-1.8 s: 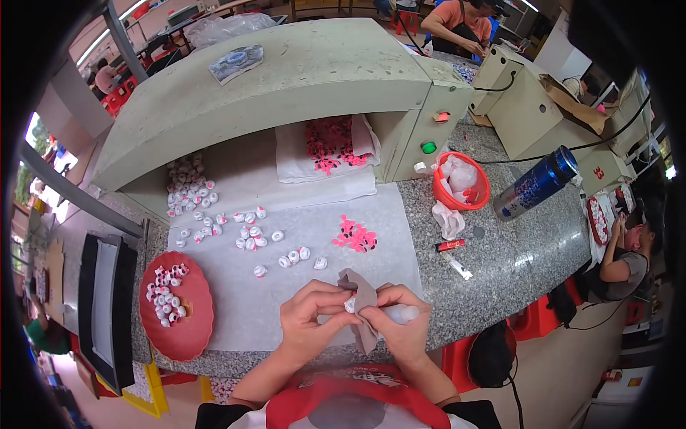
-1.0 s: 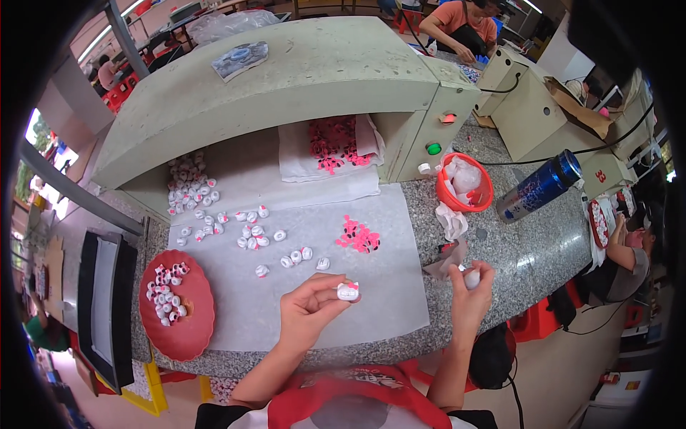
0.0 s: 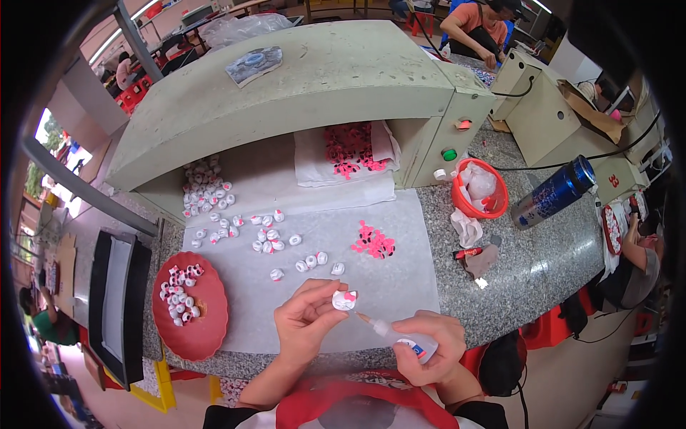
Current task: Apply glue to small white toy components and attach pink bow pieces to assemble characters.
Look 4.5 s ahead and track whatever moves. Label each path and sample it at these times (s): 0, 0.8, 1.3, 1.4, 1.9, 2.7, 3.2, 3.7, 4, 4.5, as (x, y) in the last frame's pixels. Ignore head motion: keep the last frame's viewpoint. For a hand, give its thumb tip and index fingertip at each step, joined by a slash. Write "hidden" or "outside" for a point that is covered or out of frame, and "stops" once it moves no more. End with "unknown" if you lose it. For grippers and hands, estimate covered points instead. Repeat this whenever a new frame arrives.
glue bottle: (409, 342) (400, 255) (408, 272) (410, 286) (393, 296) (388, 309) (393, 306) (397, 304) (398, 306) (392, 308)
white toy head: (344, 300) (327, 295) (336, 291) (340, 292) (344, 293) (349, 300) (349, 300) (359, 306) (356, 309) (350, 296)
small pink and black toy piece: hidden hidden (379, 270) (378, 288) (347, 301) (352, 303) stops
left hand: (343, 314)/(337, 283) (330, 307)/(320, 278) (336, 303)/(328, 278) (339, 303)/(331, 280) (343, 306)/(339, 287) (344, 307)/(346, 291) (346, 306)/(346, 289) (352, 315)/(347, 290) (351, 318)/(347, 303) (343, 307)/(342, 289)
right hand: (397, 342)/(398, 323) (396, 256)/(398, 252) (383, 279)/(380, 270) (378, 295)/(374, 283) (356, 303)/(360, 297) (356, 308)/(357, 294) (360, 305)/(360, 295) (362, 313)/(362, 297) (359, 316)/(361, 300) (359, 306)/(356, 292)

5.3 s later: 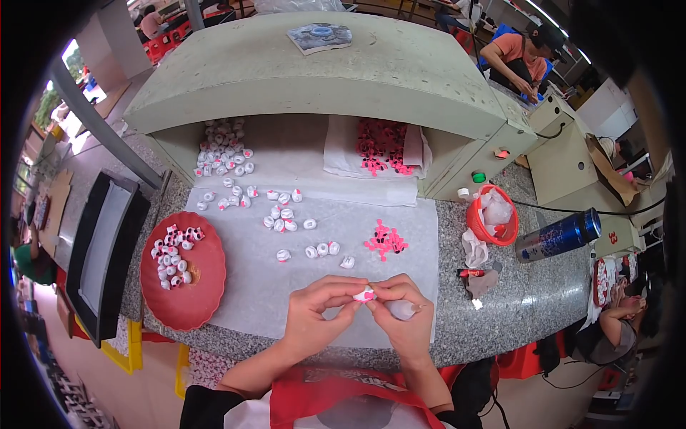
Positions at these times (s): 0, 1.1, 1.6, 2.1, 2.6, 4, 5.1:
glue bottle: (403, 310) (383, 281) (382, 273) (374, 274) hidden (445, 286) (406, 320)
white toy head: (364, 294) (356, 280) hidden hidden hidden (191, 252) (191, 252)
white toy head: (283, 255) (283, 255) (283, 255) (283, 255) (283, 255) (357, 259) (345, 266)
left hand: (355, 305)/(363, 286) (355, 288)/(356, 278) (358, 274)/(358, 270) (346, 279)/(345, 275) (232, 250)/(220, 241) (344, 259)/(355, 242) (349, 281)/(342, 257)
right hand: (370, 303)/(373, 293) (361, 279)/(361, 277) (364, 270)/(362, 268) (353, 273)/(352, 272) (351, 273)/(354, 271) (442, 293)/(449, 274) (400, 321)/(407, 300)

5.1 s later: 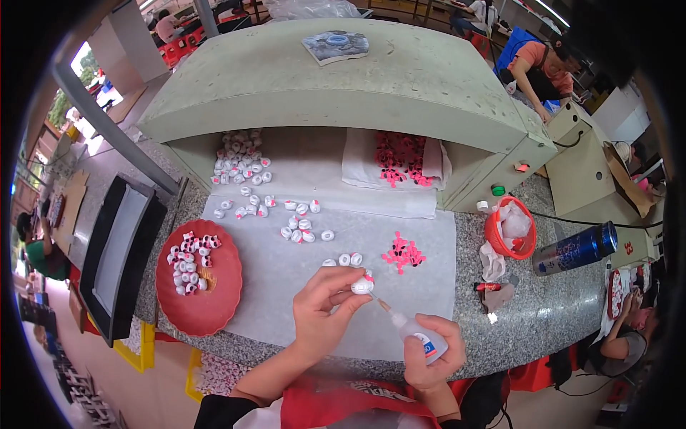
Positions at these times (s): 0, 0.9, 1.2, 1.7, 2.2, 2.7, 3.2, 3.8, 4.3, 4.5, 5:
glue bottle: (420, 338) (412, 339) (412, 343) (418, 343) (419, 345) (419, 348) (417, 277) (411, 311) (404, 319) stops
white toy head: (362, 284) (361, 286) (361, 287) (362, 289) (360, 292) (360, 294) (356, 289) (367, 294) (365, 300) stops
right hand: (415, 338)/(422, 318) (401, 337)/(410, 321) (396, 337)/(410, 320) (405, 339)/(414, 322) (406, 341)/(414, 325) (406, 340)/(415, 325) (407, 276)/(411, 268) (379, 307)/(383, 300) (374, 309)/(379, 299) stops

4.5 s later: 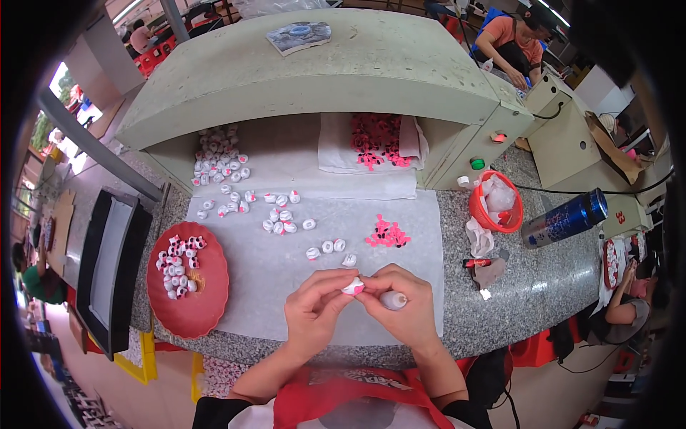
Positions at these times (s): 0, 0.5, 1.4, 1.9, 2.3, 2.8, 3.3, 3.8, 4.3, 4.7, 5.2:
glue bottle: (393, 300) (391, 303) (402, 293) (396, 299) (390, 299) (388, 301) (390, 301) (383, 294) (378, 290) (398, 285) (408, 318)
white toy head: (353, 286) (353, 288) (360, 294) (339, 285) (336, 287) (336, 291) (339, 293) (328, 290) (208, 277) stops
white toy head: (309, 223) (309, 223) (309, 223) (309, 223) (309, 223) (309, 223) (309, 223) (309, 223) (323, 239) (337, 256) (346, 273)
small pink and black toy piece: (359, 290) (357, 292) (354, 288) (353, 286) (354, 288) (353, 290) (355, 293) (343, 288) hidden hidden hidden
left hand: (348, 294)/(351, 277) (349, 295)/(350, 278) (354, 304)/(354, 288) (343, 296)/(342, 278) (342, 296)/(345, 278) (343, 298)/(345, 279) (343, 300)/(346, 281) (322, 291)/(324, 274) (306, 226)/(304, 212) (336, 255)/(341, 239) (350, 283)/(346, 258)
right hand: (362, 295)/(365, 281) (360, 297)/(363, 286) (366, 302)/(366, 286) (358, 298)/(360, 282) (357, 295)/(357, 280) (355, 295)/(357, 284) (357, 298)/(357, 286) (354, 291)/(352, 281) (362, 293)/(370, 268) (389, 293)/(396, 272) (395, 318)/(404, 295)

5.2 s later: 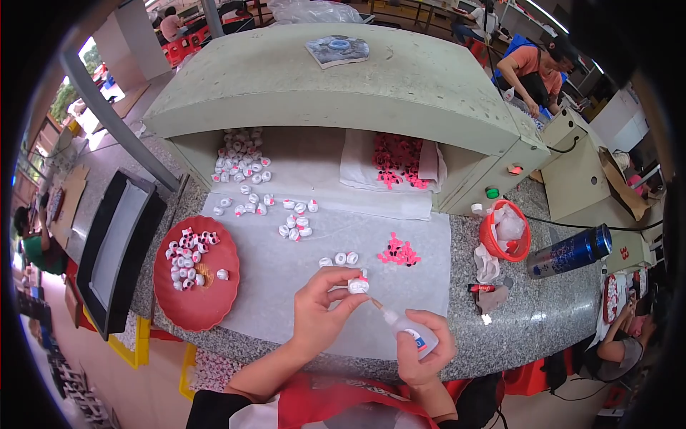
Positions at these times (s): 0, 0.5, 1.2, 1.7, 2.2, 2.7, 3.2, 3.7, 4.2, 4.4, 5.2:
glue bottle: (414, 334) (404, 336) (399, 340) (404, 339) (408, 340) (403, 270) (404, 265) (398, 308) (392, 319) (391, 320) (397, 317)
white toy head: (358, 285) (356, 287) (353, 288) (355, 290) (345, 288) (336, 286) (344, 288) (359, 294) (359, 300) (359, 301) (366, 304)
small pink and black toy piece: hidden hidden hidden hidden hidden hidden (389, 256) (361, 302) stops
right hand: (401, 332)/(412, 312) (394, 333)/(398, 317) (385, 334)/(394, 319) (391, 334)/(399, 319) (397, 336)/(403, 322) (395, 269)/(395, 259) (391, 267)/(396, 261) (371, 302)/(374, 299) (365, 309)/(370, 299) stops

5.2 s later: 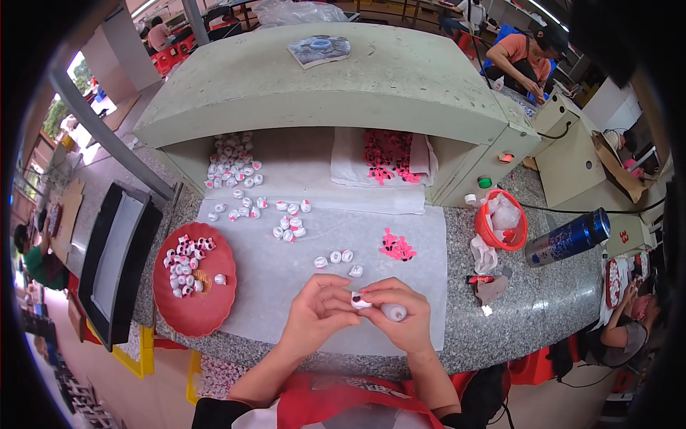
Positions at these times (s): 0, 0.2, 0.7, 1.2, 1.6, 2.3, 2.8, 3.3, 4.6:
glue bottle: (394, 312) (397, 310) (395, 313) (393, 311) (385, 293) (386, 292) (405, 330) (398, 332) (397, 334)
white toy head: (360, 300) (361, 311) (354, 295) (353, 297) (295, 297) (217, 291) stops
white toy head: (287, 236) (287, 236) (287, 236) (287, 236) (287, 236) (302, 248) (349, 283) (342, 288) (343, 289)
left hand: (353, 312)/(353, 289) (356, 322)/(357, 301) (351, 305)/(353, 287) (350, 307)/(352, 289) (226, 258)/(216, 247) (305, 255)/(300, 243) (353, 296)/(349, 276) (348, 297)/(340, 277) (348, 302)/(342, 278)
right hand: (362, 309)/(365, 296) (364, 317)/(367, 304) (364, 306)/(365, 293) (362, 304)/(364, 295) (358, 292)/(360, 283) (375, 299)/(386, 281) (392, 330)/(403, 308) (385, 333)/(391, 315) (387, 334)/(393, 316)

